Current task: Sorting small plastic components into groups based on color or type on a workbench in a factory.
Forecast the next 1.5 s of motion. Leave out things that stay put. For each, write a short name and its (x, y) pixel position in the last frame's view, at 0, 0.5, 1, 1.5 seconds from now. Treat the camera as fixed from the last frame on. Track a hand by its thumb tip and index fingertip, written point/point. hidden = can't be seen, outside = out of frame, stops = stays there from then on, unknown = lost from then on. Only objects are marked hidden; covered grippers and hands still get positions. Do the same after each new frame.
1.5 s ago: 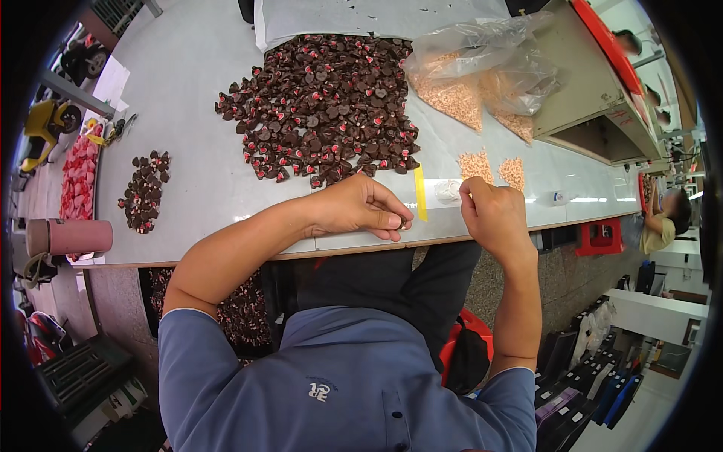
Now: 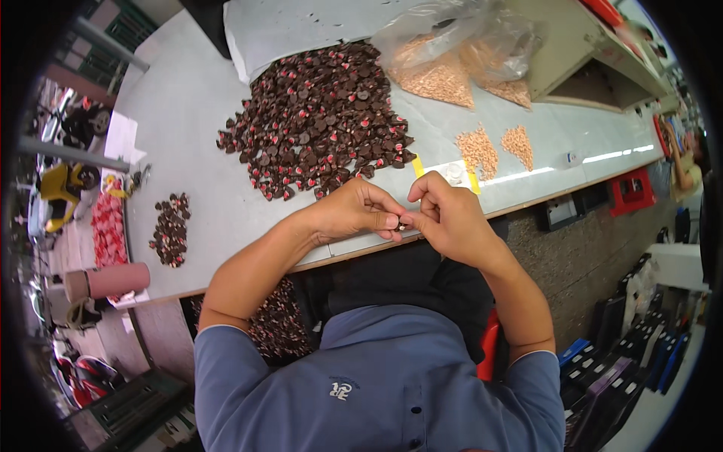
small dark plastic component: (401, 225) (392, 195) hidden hidden
left hand: (399, 222)/(407, 219) (386, 196)/(396, 187) (199, 190)/(191, 174) (236, 154)/(229, 148)
right hand: (412, 215)/(421, 201) (491, 175)/(493, 172) (493, 161)/(494, 160) (490, 163)/(492, 162)

